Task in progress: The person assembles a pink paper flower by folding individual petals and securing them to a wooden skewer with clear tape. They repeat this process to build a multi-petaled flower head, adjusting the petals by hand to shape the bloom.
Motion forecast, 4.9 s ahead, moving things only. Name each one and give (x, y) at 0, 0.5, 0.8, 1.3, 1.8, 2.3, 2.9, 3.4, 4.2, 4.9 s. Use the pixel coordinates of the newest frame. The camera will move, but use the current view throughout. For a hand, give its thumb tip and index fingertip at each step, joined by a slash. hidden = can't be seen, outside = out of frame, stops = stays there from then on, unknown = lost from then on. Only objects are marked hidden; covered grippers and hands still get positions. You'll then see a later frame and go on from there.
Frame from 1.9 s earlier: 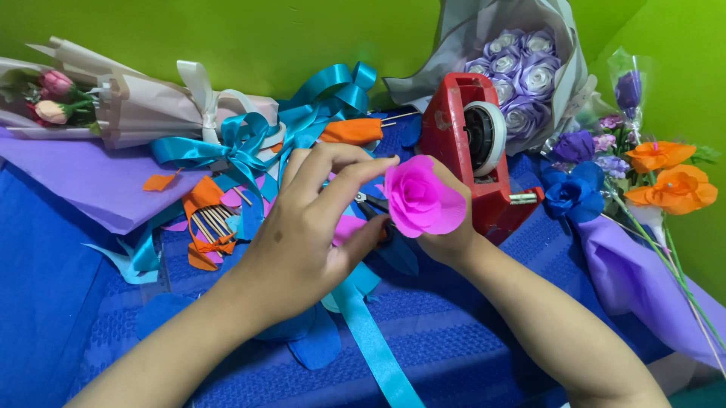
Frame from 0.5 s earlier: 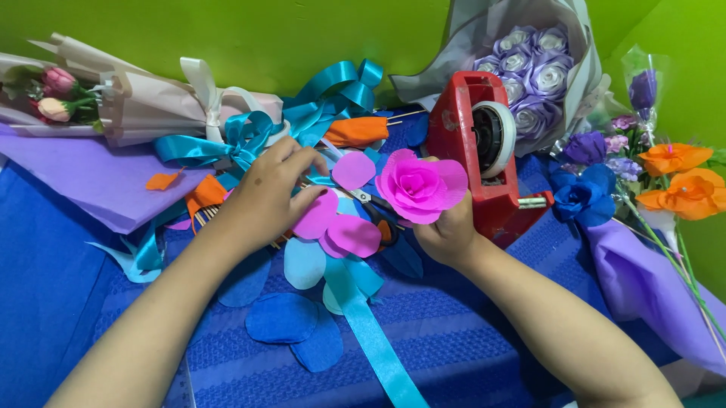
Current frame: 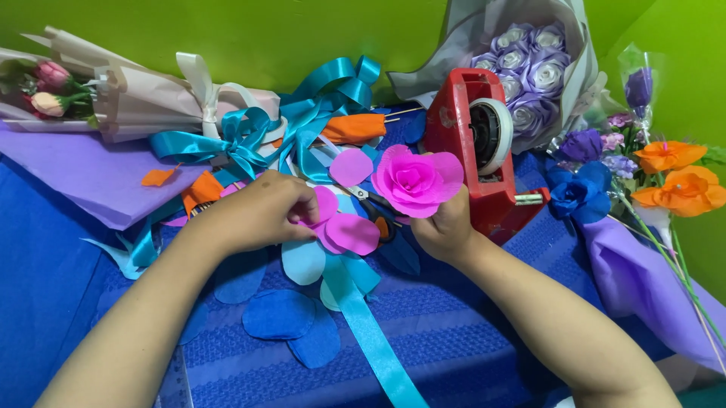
pink paper flower on a wooden skewer: (416, 181) (413, 220) (408, 228) (406, 211) (411, 209) (406, 210) (383, 249) (354, 264) (291, 184) (313, 227)
pink paper petal: (319, 207) (345, 136) (396, 181) (393, 168) (420, 172) hidden hidden hidden hidden hidden
left hand: (310, 236)/(310, 227) (330, 155)/(310, 109) (369, 194)/(372, 178) (391, 218)/(397, 182) (380, 215)/(398, 184) (351, 207)/(391, 180) (362, 233)/(397, 210) (317, 256)/(399, 221) (329, 178)/(331, 171) (342, 217)/(340, 210)
right hand: (404, 190)/(399, 176) (385, 222)/(386, 187) (403, 206)/(385, 202) (392, 225)/(377, 197) (386, 231)/(385, 199) (384, 234)/(393, 202) (377, 234)/(383, 218) (373, 220)/(369, 218) (414, 183)/(412, 156) (531, 179)/(526, 193)

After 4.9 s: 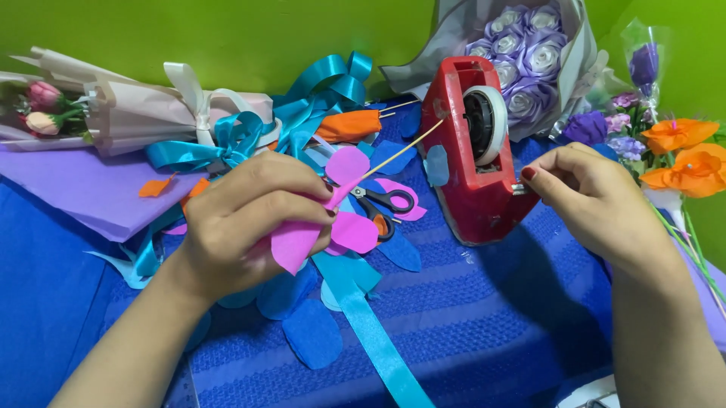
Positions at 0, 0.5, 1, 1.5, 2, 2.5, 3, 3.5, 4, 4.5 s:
pink paper flower on a wooden skewer: (301, 236) (314, 234) (305, 237) (341, 234) (358, 290) (366, 299) (367, 266) (348, 243) (371, 264) (374, 253)
piece of clear tape: hidden hidden (525, 218) (520, 250) (407, 292) (408, 286) hidden hidden hidden hidden
left hand: (329, 224)/(327, 217) (330, 218)/(329, 216) (318, 227)/(323, 216) (350, 265)/(350, 266) (377, 337)/(385, 321) (379, 341)/(394, 317) (376, 308)/(378, 293) (370, 258)/(371, 262) (386, 260)/(391, 253) (392, 254)/(391, 249)
right hand: (530, 170)/(526, 185) (543, 201)/(539, 211) (529, 198)/(534, 216) (534, 240)/(528, 254) (416, 281)/(410, 295) (403, 269)/(417, 297) (398, 260)/(385, 247) (396, 250)/(390, 254) (409, 238)/(404, 233) (409, 228)/(402, 222)

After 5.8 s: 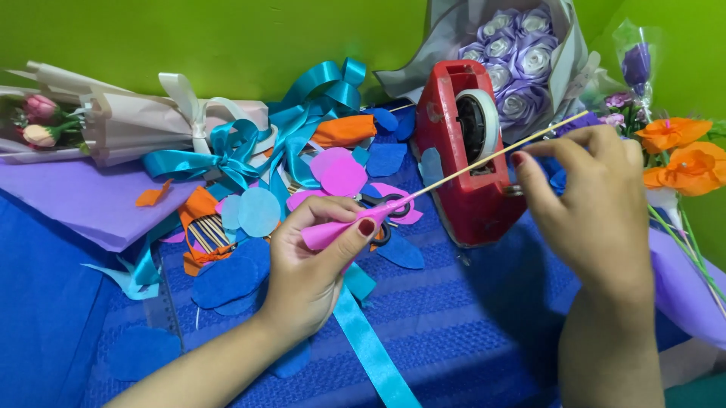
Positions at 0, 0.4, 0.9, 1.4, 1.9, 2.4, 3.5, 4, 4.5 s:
pink paper flower on a wooden skewer: (338, 231) (346, 254) (347, 253) (346, 257) (378, 284) (386, 288) (389, 297) (397, 296) (390, 289)
piece of clear tape: hidden hidden hidden hidden (516, 256) (421, 293) (420, 283) hidden hidden
left hand: (365, 226)/(356, 220) (372, 246)/(359, 248) (368, 248)/(361, 248) (366, 252)/(358, 253) (388, 305)/(378, 311) (383, 337)/(391, 315) (397, 318)/(379, 326) (391, 343)/(397, 329) (391, 300)/(400, 291)
right hand: (523, 160)/(530, 150) (522, 165)/(520, 184) (544, 184)/(532, 194) (523, 213)/(526, 223) (531, 244)/(523, 256) (431, 293)/(431, 297) (448, 281)/(424, 285) (432, 276)/(412, 264) (428, 273)/(414, 269)

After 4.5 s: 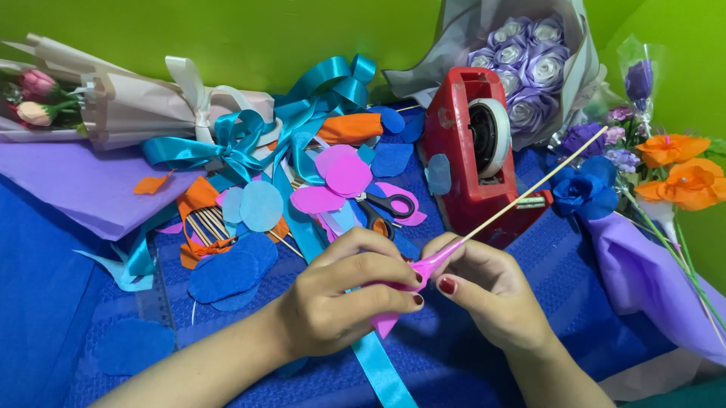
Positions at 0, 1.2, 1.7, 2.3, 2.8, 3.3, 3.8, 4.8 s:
pink paper flower on a wooden skewer: (403, 292) (403, 291) (385, 243) (360, 192) (348, 200) (355, 204) (369, 216) (352, 205)
left hand: (408, 305)/(417, 296) (424, 280)/(407, 272) (310, 198)/(324, 186) (343, 224)/(365, 213) (340, 196)/(351, 164) (333, 220)/(353, 204) (328, 199)/(350, 187) (334, 197)/(298, 141)
right hand: (441, 278)/(425, 273) (466, 291)/(447, 258) (421, 203)/(413, 191) (362, 172)/(363, 179) (365, 167)/(355, 172) (374, 159)/(345, 171) (371, 173)/(347, 174) (359, 196)/(356, 156)

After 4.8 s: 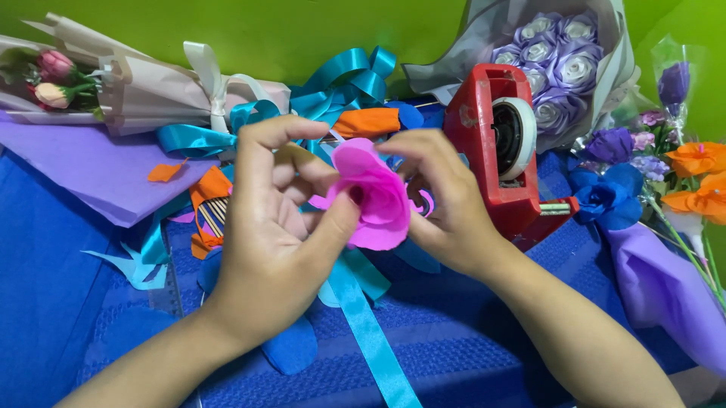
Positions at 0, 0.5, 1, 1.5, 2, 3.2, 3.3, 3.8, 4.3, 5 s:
pink paper flower on a wooden skewer: (372, 202) (442, 187) (431, 175) (523, 171) (496, 147) (470, 188) (447, 184) (399, 216) (396, 198) (378, 195)
pink paper petal: (331, 196) (331, 196) (331, 196) (331, 196) (342, 200) (342, 178) (350, 155) (355, 167) (352, 184) (341, 171)
left hand: (356, 194)/(322, 133) (364, 203)/(361, 179) (333, 164)/(330, 137) (330, 207)/(336, 183) (330, 209)/(324, 206) (338, 169)/(339, 164) (339, 159)/(340, 157) (346, 200)/(355, 169) (356, 209)/(378, 162) (345, 201)/(355, 156)
right hand: (378, 193)/(377, 152) (407, 203)/(412, 154) (392, 195)/(416, 145) (454, 164)/(449, 131) (423, 153)/(406, 133) (414, 143)/(391, 134) (410, 158)/(392, 135) (377, 188)/(389, 167) (372, 192)/(384, 165) (375, 190)/(381, 169)

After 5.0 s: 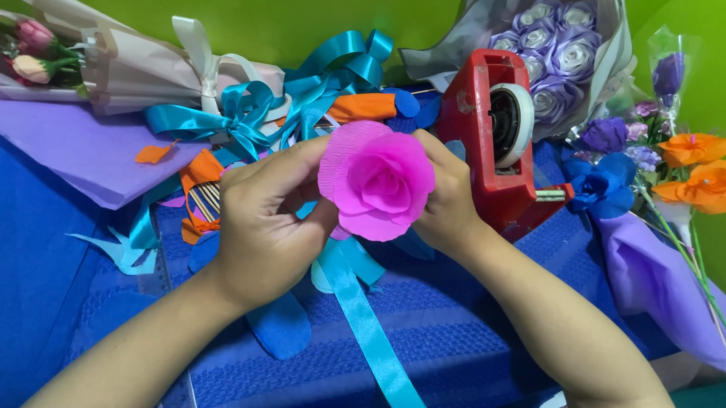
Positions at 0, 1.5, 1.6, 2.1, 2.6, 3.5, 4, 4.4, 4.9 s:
pink paper flower on a wooden skewer: (378, 181) (317, 165) (321, 166) (310, 186) (300, 201) (297, 215) (290, 212) (285, 193) (284, 192)
pink paper petal: (344, 153) (278, 157) (281, 163) hidden hidden hidden hidden hidden hidden
left hand: (344, 187)/(356, 139) (350, 219)/(315, 50) (348, 216)/(300, 32) (292, 150)/(352, 139) (296, 153)/(338, 179) (317, 189)/(324, 203) (319, 197)/(322, 199) (309, 192)/(321, 182) (310, 192)/(322, 189)
right hand: (374, 177)/(380, 155) (388, 155)/(368, 139) (396, 153)/(372, 137) (387, 151)/(369, 141) (387, 156)/(361, 148) (370, 162)/(355, 150) (371, 150)/(354, 138) (380, 143)/(355, 128) (380, 146)/(357, 131)

